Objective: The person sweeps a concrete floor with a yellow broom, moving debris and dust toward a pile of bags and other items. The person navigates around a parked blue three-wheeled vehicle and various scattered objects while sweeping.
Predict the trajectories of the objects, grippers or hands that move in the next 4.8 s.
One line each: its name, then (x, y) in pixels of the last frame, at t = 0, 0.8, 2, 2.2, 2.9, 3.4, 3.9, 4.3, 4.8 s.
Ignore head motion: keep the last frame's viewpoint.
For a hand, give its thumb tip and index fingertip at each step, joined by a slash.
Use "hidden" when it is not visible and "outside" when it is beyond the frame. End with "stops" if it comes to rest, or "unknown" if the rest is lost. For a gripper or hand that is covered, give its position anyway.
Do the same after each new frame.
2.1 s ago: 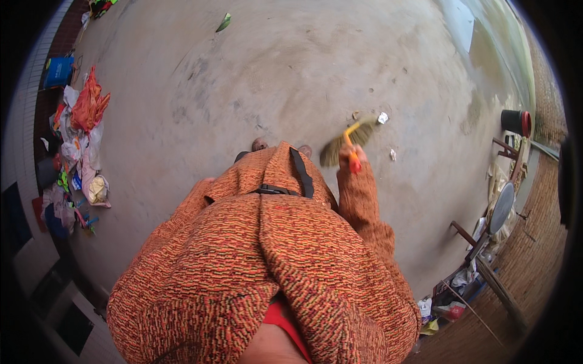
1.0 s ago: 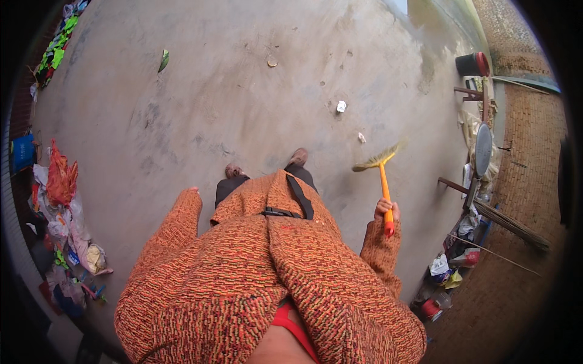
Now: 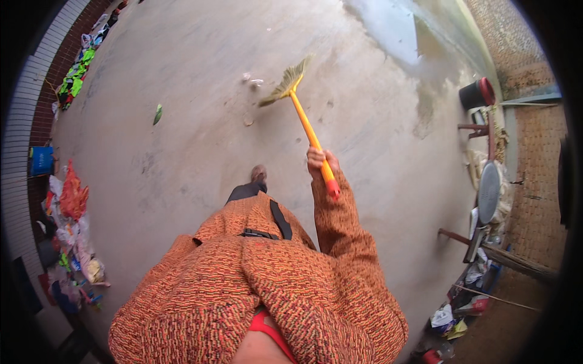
yellow broom: (301, 111) (384, 155) (428, 139) (426, 157) (339, 60) (402, 61) (385, 68) (328, 17) (346, 8)
crumpled white paper: (257, 83) (246, 65) stops
pale pink paper scrap: (246, 77) (230, 43) stops
left hand: (196, 238)/(195, 230) (227, 185)/(226, 178) (233, 150)/(231, 144) (239, 149)/(236, 143) (245, 186)/(244, 181) (264, 148)/(263, 146) (275, 143)/(272, 144) (297, 140)/(292, 141) (297, 123)/(292, 123)
right hand: (323, 149)/(319, 150) (380, 160)/(380, 164) (421, 164)/(421, 162) (421, 163)/(422, 165) (362, 90)/(358, 87) (418, 91)/(416, 88) (390, 75)/(390, 76) (353, 20)/(351, 21) (365, 11)/(365, 12)

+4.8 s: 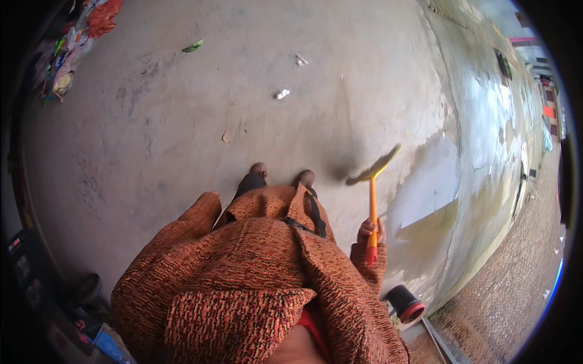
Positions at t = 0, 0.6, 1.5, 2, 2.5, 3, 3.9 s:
yellow broom: (373, 196) (362, 155) (210, 147) (215, 157) (336, 110) (305, 141) (289, 101)
crumpled white paper: (282, 94) (282, 94) (282, 94) (282, 94) (335, 72) (363, 63) (363, 63)
left hand: (220, 203)/(220, 197) (239, 220)/(236, 212) (253, 256)/(251, 254) (255, 268)/(254, 266) (249, 248)/(248, 245) (250, 244)/(248, 242) (262, 247)/(260, 245)
right hand: (378, 219)/(374, 221) (361, 148)/(352, 146) (258, 154)/(239, 159) (244, 145)/(242, 147) (375, 118)/(369, 120) (358, 161)/(346, 160) (290, 122)/(292, 123)

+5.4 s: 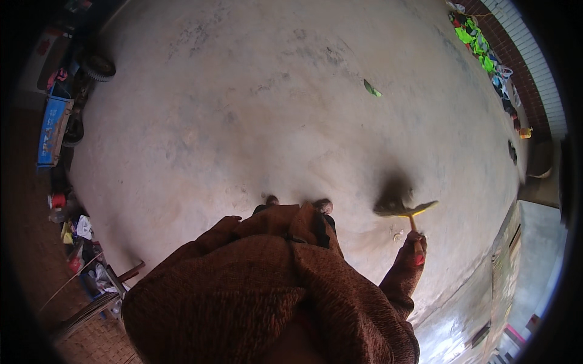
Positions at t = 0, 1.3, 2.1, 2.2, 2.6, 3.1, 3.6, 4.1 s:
yellow broom: (411, 218) (396, 136) (368, 63) (378, 70) (423, 133) (408, 102) (393, 119) (460, 153)
left hand: (239, 229)/(239, 226) (270, 180)/(268, 177) (268, 165)/(265, 165) (271, 163)/(268, 164) (282, 147)/(281, 149) (274, 150)/(274, 151) (276, 146)/(272, 145) (297, 126)/(295, 125)
right hand: (420, 232)/(416, 231) (416, 159)/(413, 158) (386, 85)/(383, 87) (397, 92)/(394, 93) (440, 158)/(438, 157) (428, 148)/(416, 137) (411, 139)/(403, 132) (463, 173)/(459, 167)

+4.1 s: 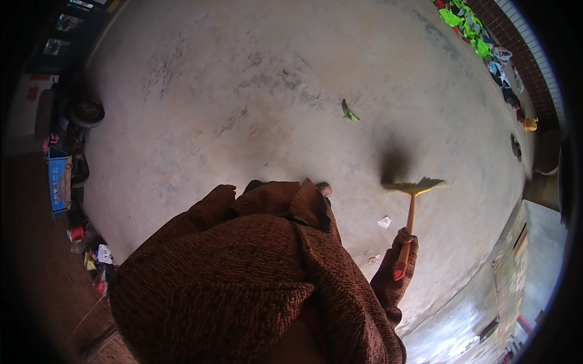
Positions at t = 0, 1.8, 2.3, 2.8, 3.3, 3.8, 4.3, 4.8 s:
yellow broom: (412, 210) (435, 163) (379, 81) (438, 140) (439, 92) (359, 29) (404, 55) (468, 104)
left hand: (231, 199)/(230, 197) (261, 139)/(259, 137) (254, 141)/(251, 141) (266, 137)/(265, 137) (262, 143)/(258, 142) (279, 113)/(276, 112) (279, 97)/(277, 98) (320, 63)/(318, 64)
right hand: (410, 237)/(408, 228) (432, 189)/(428, 188) (392, 109)/(388, 109) (445, 174)/(440, 166) (443, 122)/(437, 112) (384, 53)/(379, 55) (430, 80)/(427, 81) (478, 118)/(476, 120)

